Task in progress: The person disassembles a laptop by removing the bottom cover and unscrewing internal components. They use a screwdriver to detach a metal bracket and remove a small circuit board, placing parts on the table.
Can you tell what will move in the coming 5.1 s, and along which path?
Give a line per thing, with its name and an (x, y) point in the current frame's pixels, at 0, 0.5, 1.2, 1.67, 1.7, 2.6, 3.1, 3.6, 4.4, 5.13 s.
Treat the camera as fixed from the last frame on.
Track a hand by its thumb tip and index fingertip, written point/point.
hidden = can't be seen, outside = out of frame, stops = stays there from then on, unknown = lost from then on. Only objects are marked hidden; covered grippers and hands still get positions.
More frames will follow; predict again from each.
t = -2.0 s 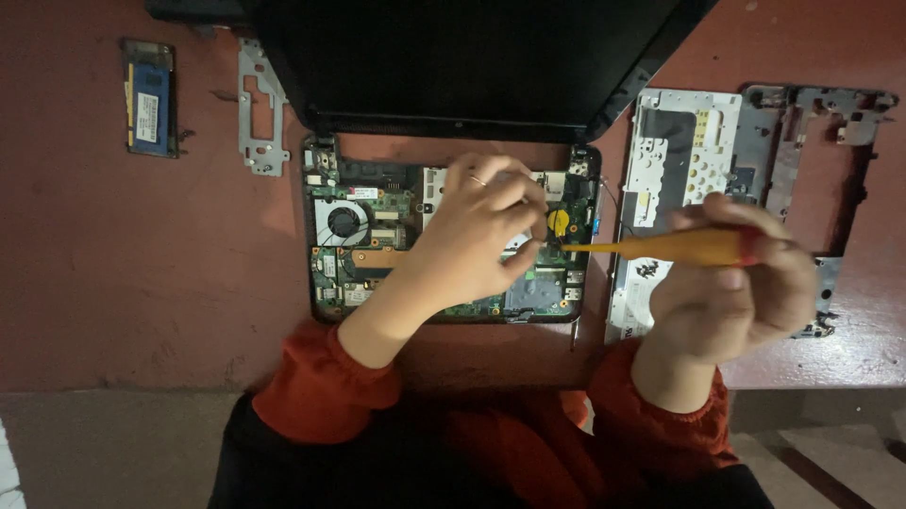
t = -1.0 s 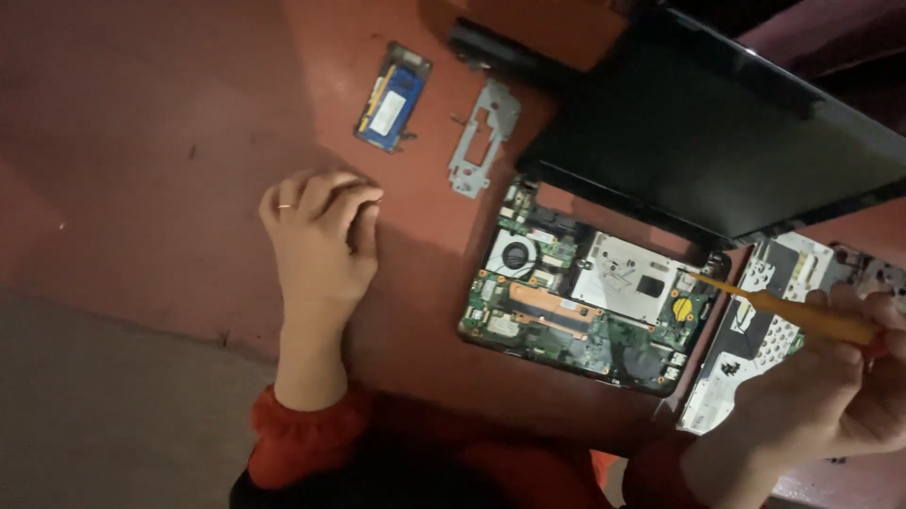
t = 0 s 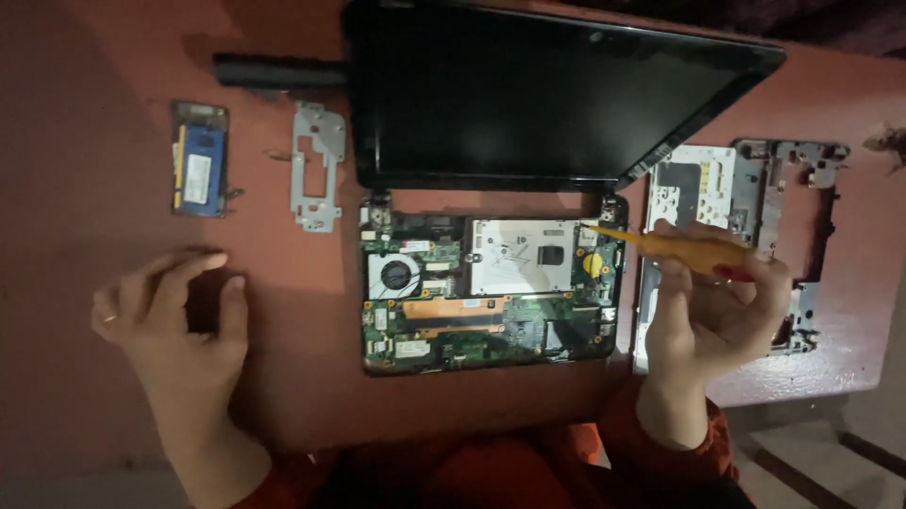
yellow screwdriver with red cap: (682, 250) (686, 251) (668, 242) (660, 232) (659, 228) (666, 219) (656, 225) (653, 222) (653, 230) (653, 235)
left hand: (234, 272)/(220, 262) (236, 274)/(223, 260) (240, 274)/(228, 262) (270, 277)/(234, 252) (283, 278)/(257, 252) (622, 224)/(637, 211) (645, 241)/(658, 194) (636, 236)/(653, 217) (644, 251)/(652, 213) (630, 253)/(632, 216)
right hand: (679, 256)/(743, 256) (677, 261)/(740, 254) (644, 233)/(708, 234) (654, 261)/(654, 251) (649, 260)/(654, 248) (696, 231)/(703, 203) (668, 246)/(694, 212) (683, 241)/(684, 209) (667, 252)/(676, 227) (676, 256)/(679, 232)

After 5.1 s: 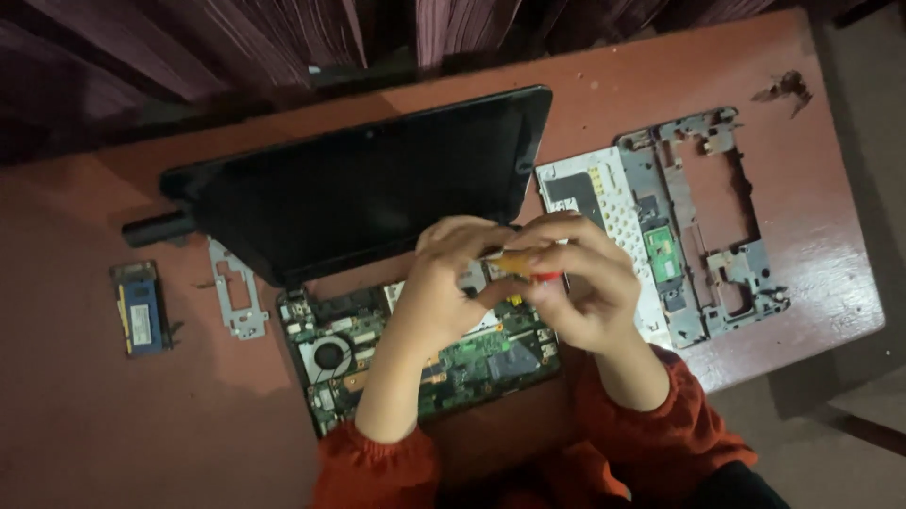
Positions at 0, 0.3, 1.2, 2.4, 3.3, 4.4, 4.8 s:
yellow screwdriver with red cap: (521, 264) (527, 246) (539, 248) (553, 256) (603, 233) (494, 320) (503, 329)
left hand: (522, 281)/(512, 249) (494, 278)/(483, 255) (485, 271)/(489, 248) (484, 269)/(482, 256) (451, 284)/(444, 290) (192, 395)/(186, 387) (192, 390)/(190, 386)
right hand: (525, 283)/(525, 260) (542, 259)/(552, 218) (575, 249)/(585, 224) (575, 261)/(574, 244) (657, 221)/(656, 205) (504, 330)/(505, 315) (487, 323)/(509, 317)

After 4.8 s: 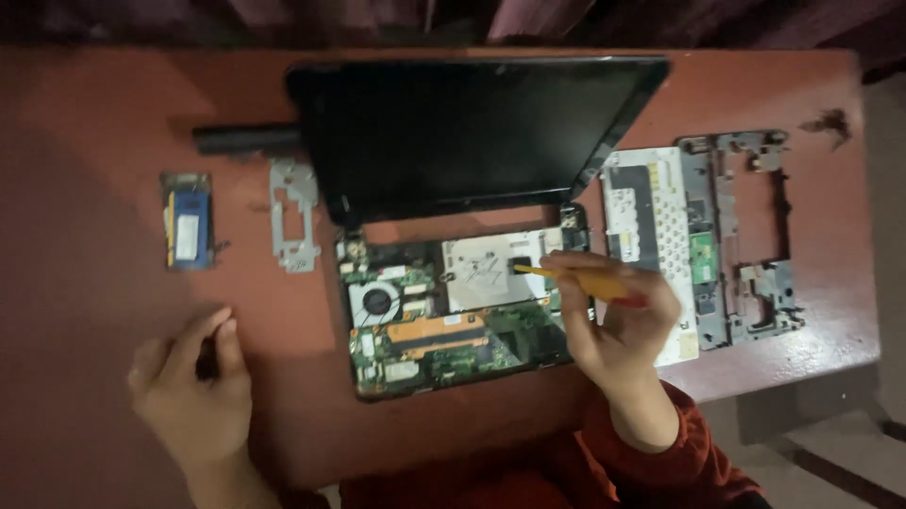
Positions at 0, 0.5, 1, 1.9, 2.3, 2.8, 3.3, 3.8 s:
yellow screwdriver with red cap: (587, 284) (500, 289) (485, 284) (467, 295) (480, 284) (471, 292) (482, 274) (480, 280)
left hand: (219, 315)/(217, 312) (223, 314)/(223, 312) (199, 325)/(195, 319) (432, 296)/(471, 266) (459, 275)/(476, 248) (470, 293)/(484, 277) (468, 285)/(481, 256) (478, 291)/(478, 268)
right hand: (563, 280)/(604, 269) (470, 292)/(510, 279) (470, 278)/(499, 284) (445, 305)/(454, 280) (474, 297)/(457, 263) (483, 317)/(468, 289) (493, 292)/(497, 252) (510, 293)/(494, 285)

